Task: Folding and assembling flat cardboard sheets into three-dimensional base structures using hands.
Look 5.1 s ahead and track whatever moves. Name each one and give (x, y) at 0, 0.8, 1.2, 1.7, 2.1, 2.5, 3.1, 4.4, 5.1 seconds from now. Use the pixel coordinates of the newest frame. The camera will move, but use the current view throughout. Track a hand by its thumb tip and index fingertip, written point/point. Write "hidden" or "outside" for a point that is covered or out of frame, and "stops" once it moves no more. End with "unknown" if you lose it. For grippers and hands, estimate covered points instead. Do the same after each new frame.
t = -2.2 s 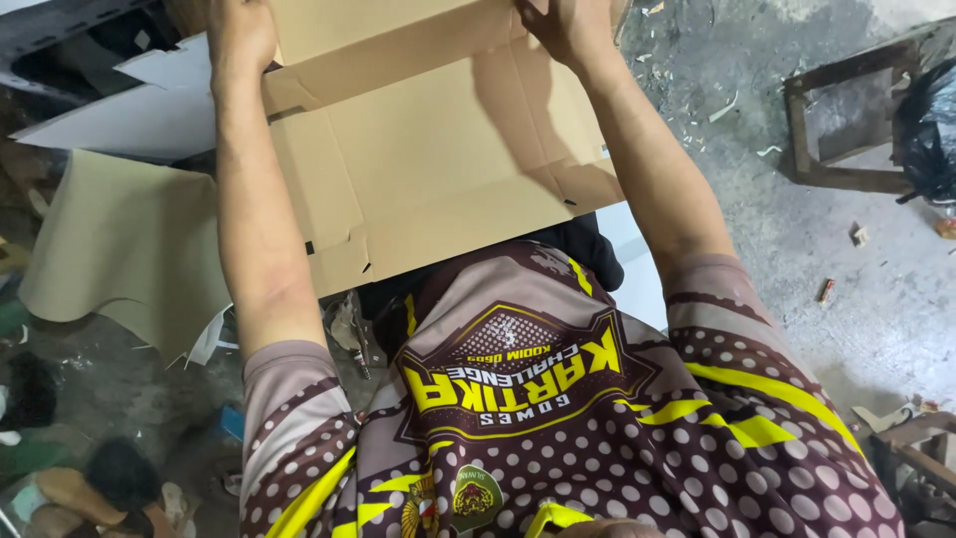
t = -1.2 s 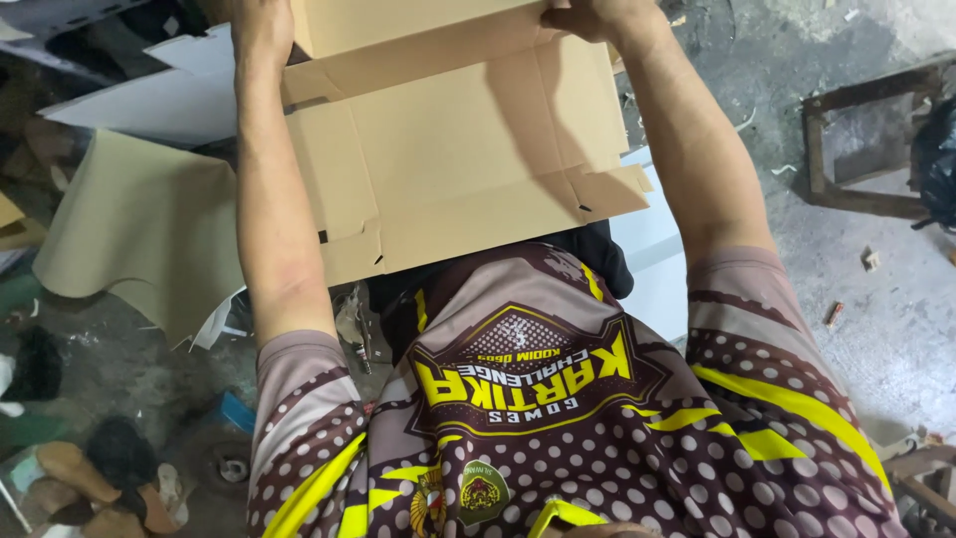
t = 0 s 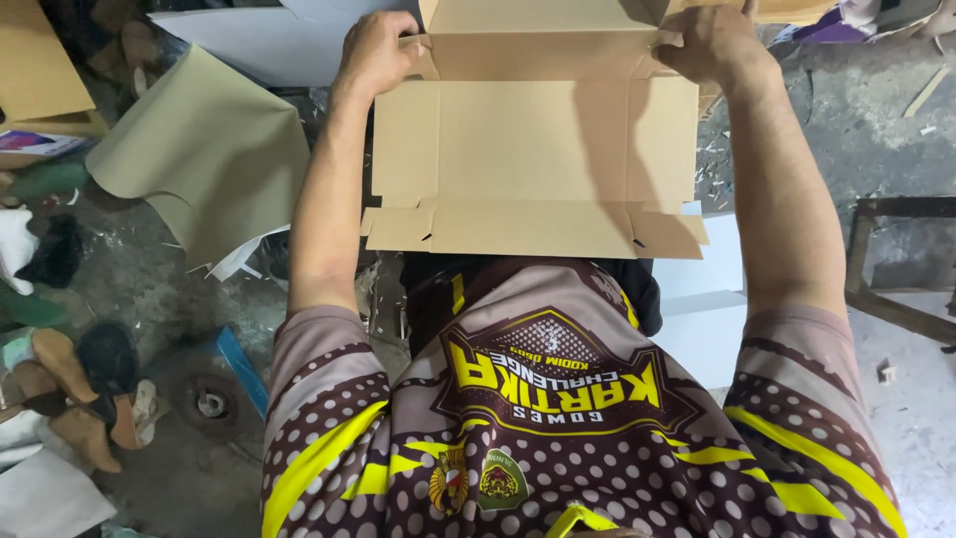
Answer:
white and brown cardboard folding box: (535, 108) (537, 111) (532, 116) (533, 116) (533, 113) (536, 113) (535, 120) (549, 127) (558, 129)
left hand: (414, 50)/(413, 41) (420, 60)/(417, 52) (416, 51)/(410, 48) (416, 52)/(407, 42) (413, 43)/(414, 43) (413, 34)/(404, 45) (524, 54)/(535, 22) (552, 76)/(583, 31) unknown

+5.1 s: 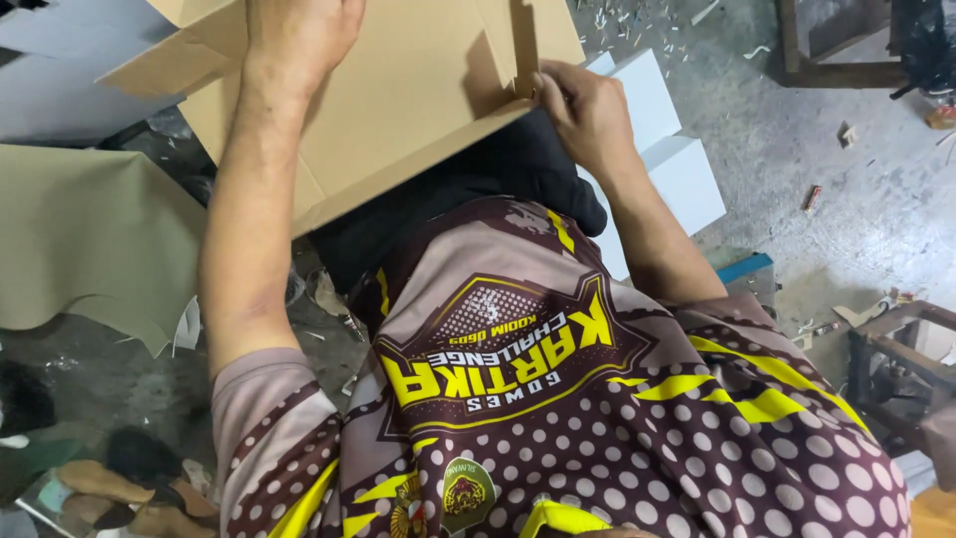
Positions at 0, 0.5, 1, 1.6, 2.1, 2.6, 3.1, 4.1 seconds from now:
white and brown cardboard folding box: (391, 67) (381, 40) (379, 35) (371, 27) (358, 44) (374, 67) (404, 65) (406, 71)
right hand: (541, 82)/(534, 71) (526, 51)/(526, 53) (522, 51)/(526, 55) outside outside (638, 44)/(613, 62) (566, 84)/(581, 98) (556, 40)/(564, 59)

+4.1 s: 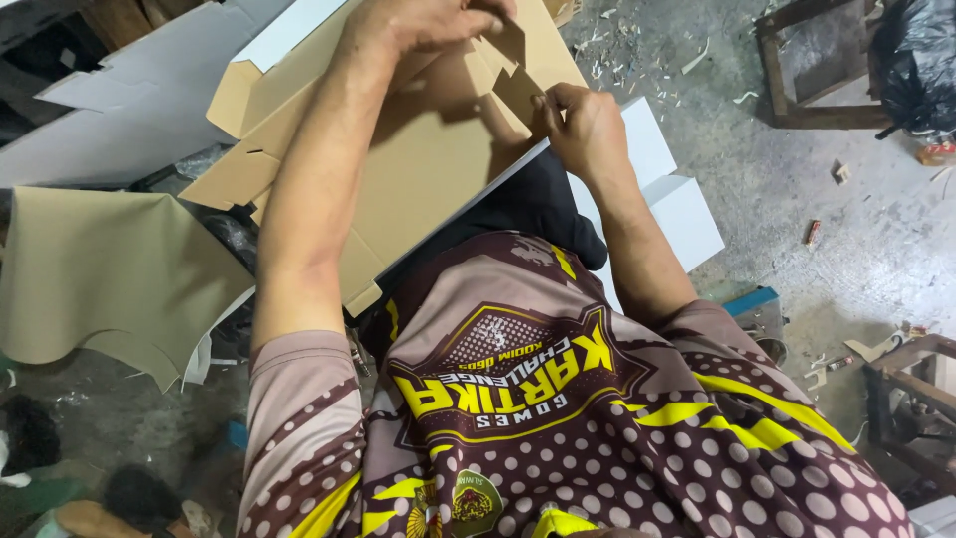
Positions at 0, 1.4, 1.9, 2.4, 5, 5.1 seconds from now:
white and brown cardboard folding box: (406, 131) (395, 141) (382, 145) (352, 134) (351, 97) (362, 84)
left hand: (487, 27)/(508, 20) (493, 77)/(524, 47) (465, 89)/(486, 29) (299, 242)/(304, 229) unknown
right hand: (544, 103)/(552, 119) (530, 87)/(540, 105) (511, 64)/(530, 76) (484, 48)/(487, 30) (323, 205)/(279, 181) (316, 207)/(277, 182)

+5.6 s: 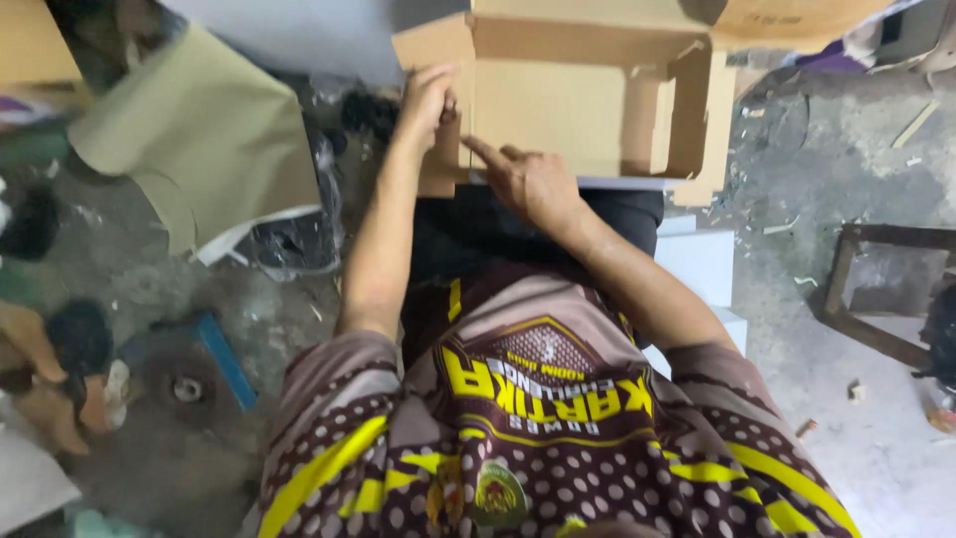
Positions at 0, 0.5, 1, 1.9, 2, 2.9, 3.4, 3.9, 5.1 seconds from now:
white and brown cardboard folding box: (575, 102) (573, 100) (576, 103) (582, 104) (580, 106) (586, 111) (588, 126) (575, 119) (635, 139)
left hand: (448, 77)/(459, 66) (435, 35)/(413, 20) (458, 67)/(448, 87) (467, 57)/(466, 65) (474, 62)/(460, 83) (474, 102)/(471, 94) (476, 109)/(483, 94) (475, 110)/(483, 92) (627, 187)/(628, 189)
right hand: (488, 172)/(470, 133) (488, 170)/(470, 129) (462, 145)/(466, 133) (473, 126)/(489, 144) (472, 124)/(491, 141) (480, 140)/(503, 144) (726, 163)/(717, 162) (688, 146)/(687, 150) (710, 229)/(751, 197)

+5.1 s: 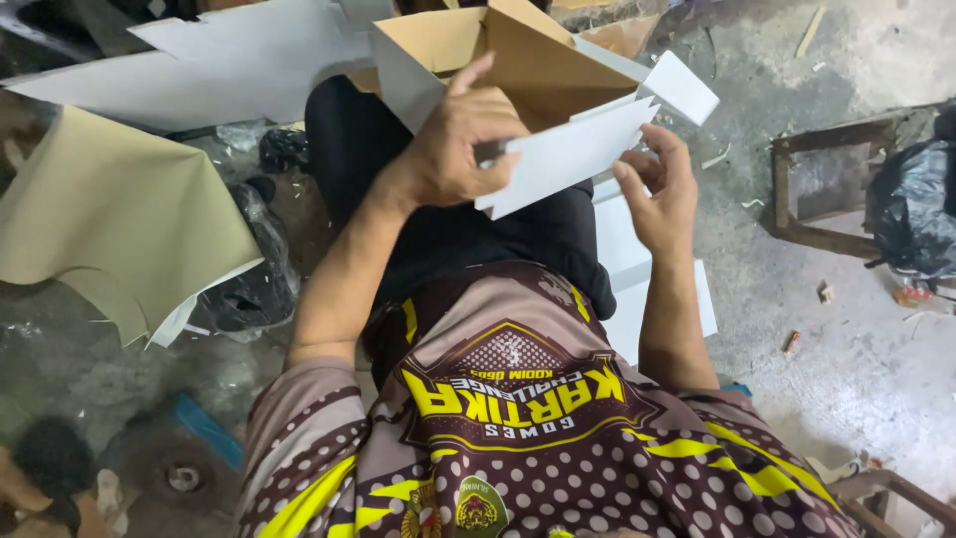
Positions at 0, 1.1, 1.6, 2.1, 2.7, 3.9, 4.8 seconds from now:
white and brown cardboard folding box: (515, 105) (476, 96) (449, 98) stops
left hand: (515, 155)/(517, 157) (469, 85)/(473, 76) (340, 86)/(340, 75) (380, 146)/(367, 132) (375, 167)/(367, 153) (380, 144)/(370, 130) (369, 138)/(361, 97)
right hand: (617, 172)/(645, 131) (532, 125)/(544, 91) (523, 116)/(523, 93) (521, 111)/(518, 91) (531, 126)/(528, 112) (531, 111)/(523, 85) (528, 99)/(514, 44)

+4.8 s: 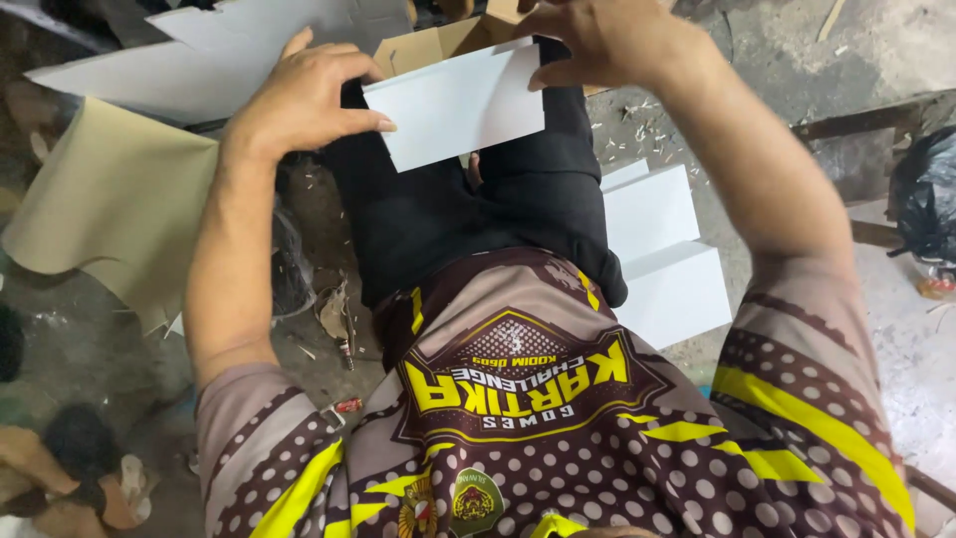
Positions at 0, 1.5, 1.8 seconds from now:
left hand: (381, 127)/(372, 85) (588, 153)/(577, 156) (593, 160)/(589, 153)
right hand: (540, 82)/(525, 26) (623, 74)/(615, 39) (597, 126)/(604, 136)

